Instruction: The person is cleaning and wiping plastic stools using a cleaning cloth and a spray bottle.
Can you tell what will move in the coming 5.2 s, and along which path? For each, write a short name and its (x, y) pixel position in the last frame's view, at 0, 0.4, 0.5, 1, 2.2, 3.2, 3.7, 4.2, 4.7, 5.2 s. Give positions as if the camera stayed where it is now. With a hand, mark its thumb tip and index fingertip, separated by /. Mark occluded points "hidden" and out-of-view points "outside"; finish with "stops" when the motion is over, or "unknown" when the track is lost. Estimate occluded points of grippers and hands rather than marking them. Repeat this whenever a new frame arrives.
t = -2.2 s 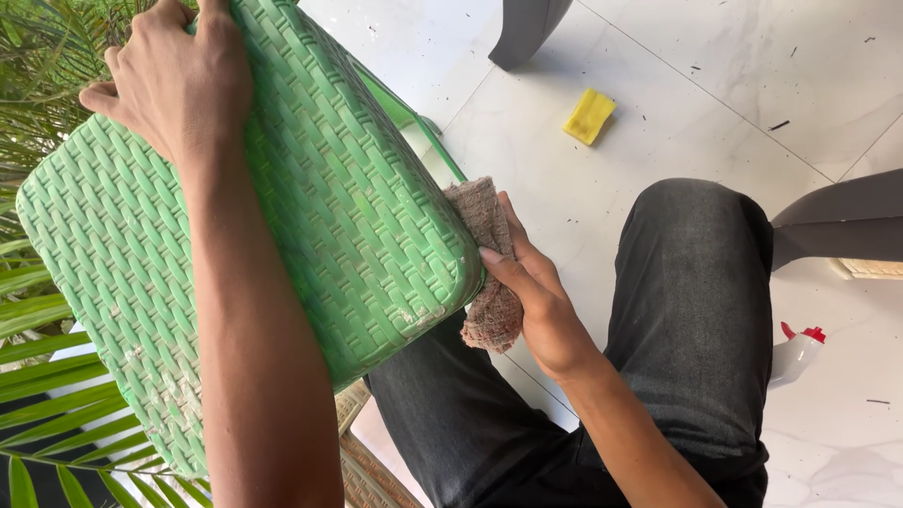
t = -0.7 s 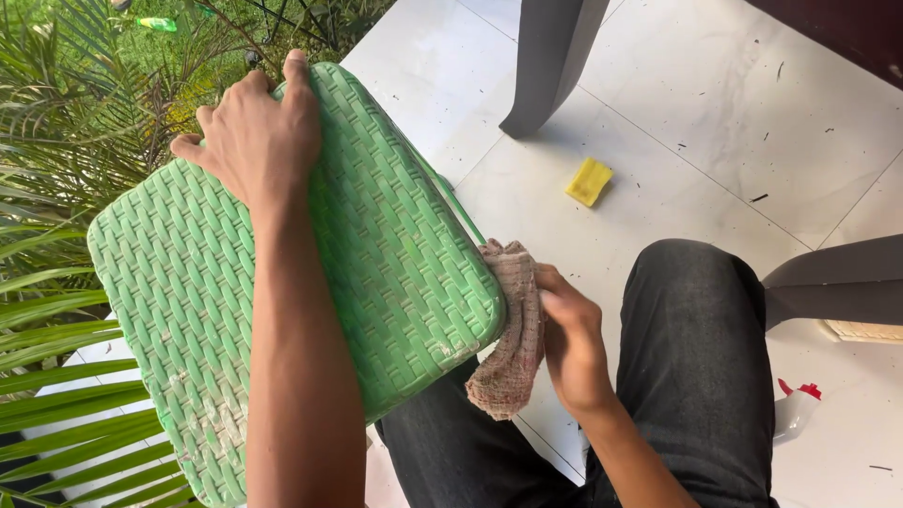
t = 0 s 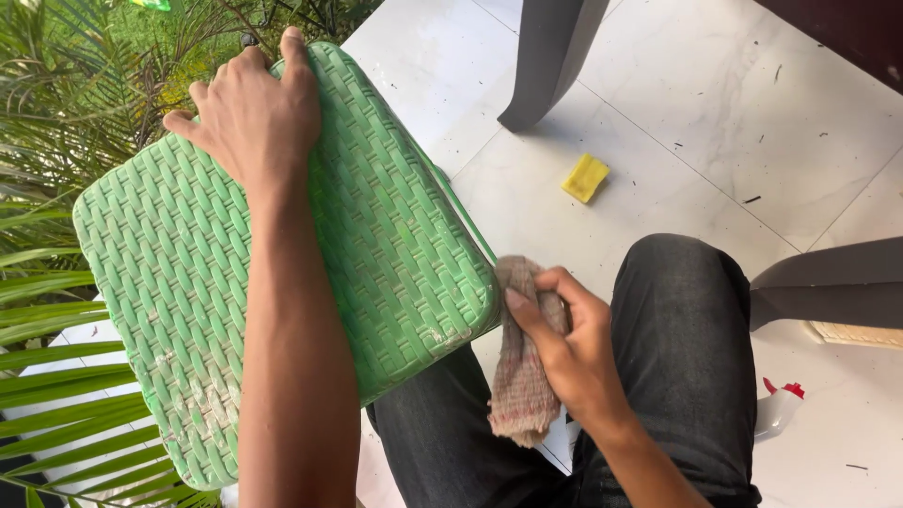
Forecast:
green woven plastic stool: (289, 271) (280, 260) (279, 254) (290, 255) (290, 247) (330, 258) (320, 265) (316, 265) (310, 266) (307, 265)
pinkish-beige cleaning cloth: (525, 353) (529, 359) (525, 341) (519, 366) (517, 308) (542, 310) (534, 303) (532, 340) (519, 345) (509, 346)
left hand: (286, 29)/(265, 71) (286, 43)/(265, 69) (293, 51)/(265, 71) (297, 33)/(277, 65) (314, 33)/(273, 53) (354, 46)/(315, 75) (352, 53)/(309, 78) (341, 53)/(299, 79) stops
right hand: (510, 292)/(511, 298) (508, 300)/(514, 302) (506, 292)/(515, 295) (510, 302)/(515, 311) (537, 259)/(526, 263) (568, 290)/(553, 276) (560, 288)/(542, 288) (543, 306)/(534, 292) (530, 305)/(521, 255) (524, 306)/(510, 260)

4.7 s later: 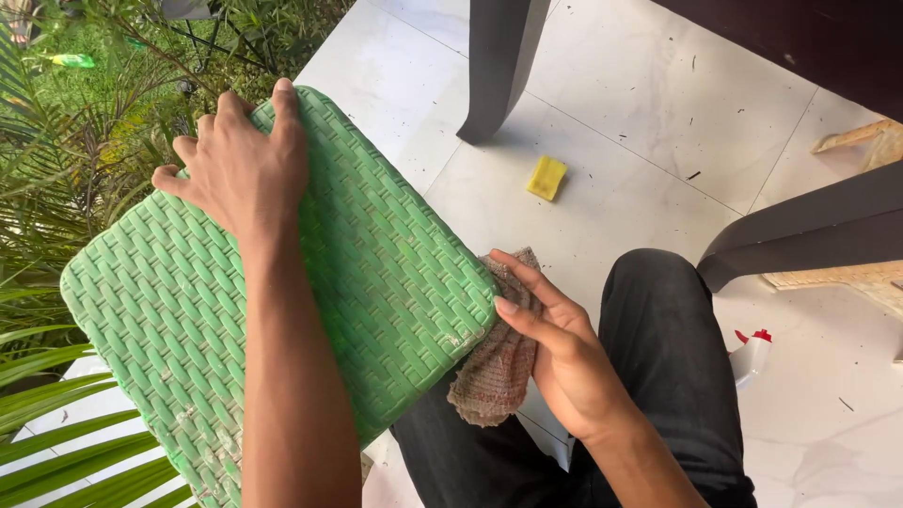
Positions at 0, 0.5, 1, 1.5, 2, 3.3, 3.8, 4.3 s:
green woven plastic stool: (282, 299) (279, 298) (277, 300) (282, 300) (305, 291) (297, 295) (366, 324) (409, 354)
pinkish-beige cleaning cloth: (501, 346) (492, 348) (495, 347) (505, 324) (515, 314) (514, 328) (538, 228) (547, 202)
left hand: (281, 85)/(245, 117) (281, 87)/(243, 118) (282, 87)/(245, 118) (280, 88)/(243, 120) (293, 84)/(253, 119) (285, 79)/(240, 117) (238, 139)/(231, 199) (184, 240)/(202, 305)
right hand: (505, 305)/(491, 258) (501, 307)/(481, 264) (500, 305)/(478, 264) (530, 289)/(539, 241) (531, 282)/(508, 274) (537, 319)/(531, 293) (559, 220)/(554, 192) (562, 191)/(534, 169)

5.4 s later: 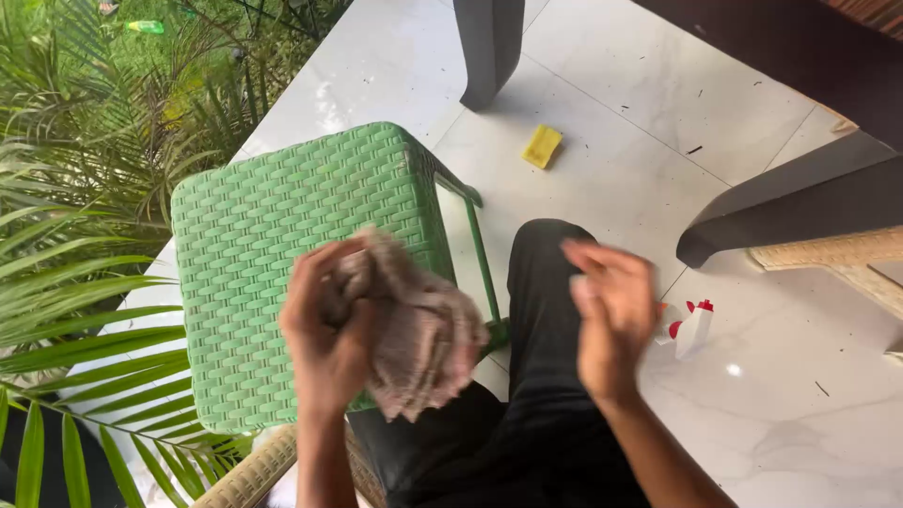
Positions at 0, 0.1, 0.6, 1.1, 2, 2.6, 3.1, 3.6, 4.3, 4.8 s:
pinkish-beige cleaning cloth: (402, 325) (358, 325) (355, 318) (359, 321) (349, 318) (349, 319) (349, 319) (345, 319) (334, 334) (426, 447)
spray bottle with white and red head: (683, 327) (683, 327) (678, 314) (631, 341) (577, 342) (579, 294) (508, 180) (559, 191) (666, 303) (646, 309)
left hand: (363, 299)/(350, 243) (308, 312)/(306, 257) (300, 308)/(308, 256) (304, 301)/(308, 258) (297, 301)/(299, 256) (297, 301)/(298, 258) (296, 300)/(297, 259) (292, 303)/(291, 260) (279, 314)/(280, 271) (386, 404)/(403, 386)
right hand: (590, 289)/(597, 263) (619, 325)/(630, 332) (660, 313)/(702, 298) (591, 335)/(588, 315) (532, 364)/(538, 354) (532, 321)/(531, 279) (449, 179)/(439, 155) (496, 199)/(488, 166) (650, 290)/(665, 292) (607, 424)/(606, 351)

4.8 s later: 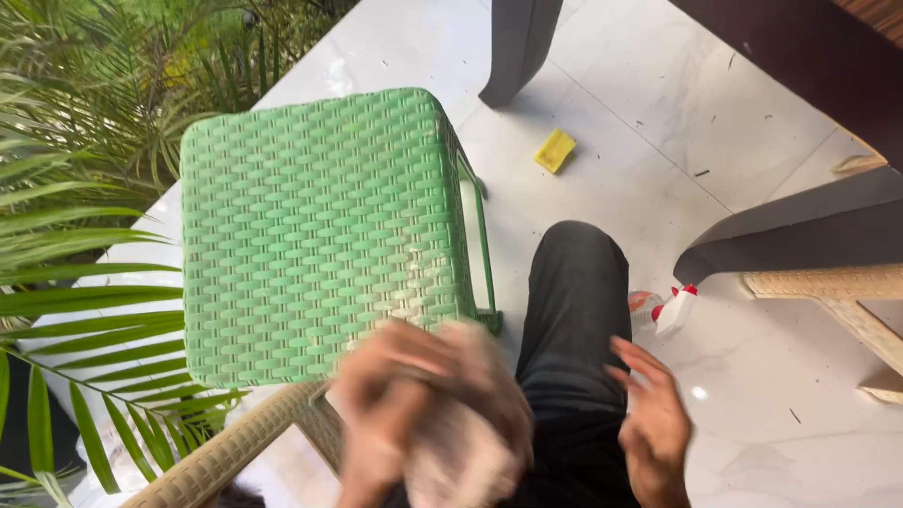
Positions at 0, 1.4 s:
green woven plastic stool: (325, 237) (344, 249)
pinkish-beige cleaning cloth: (454, 421) (438, 246)
left hand: (415, 375)/(435, 359) (366, 129)/(317, 111)
right hand: (620, 417)/(620, 348) (453, 253)/(503, 191)

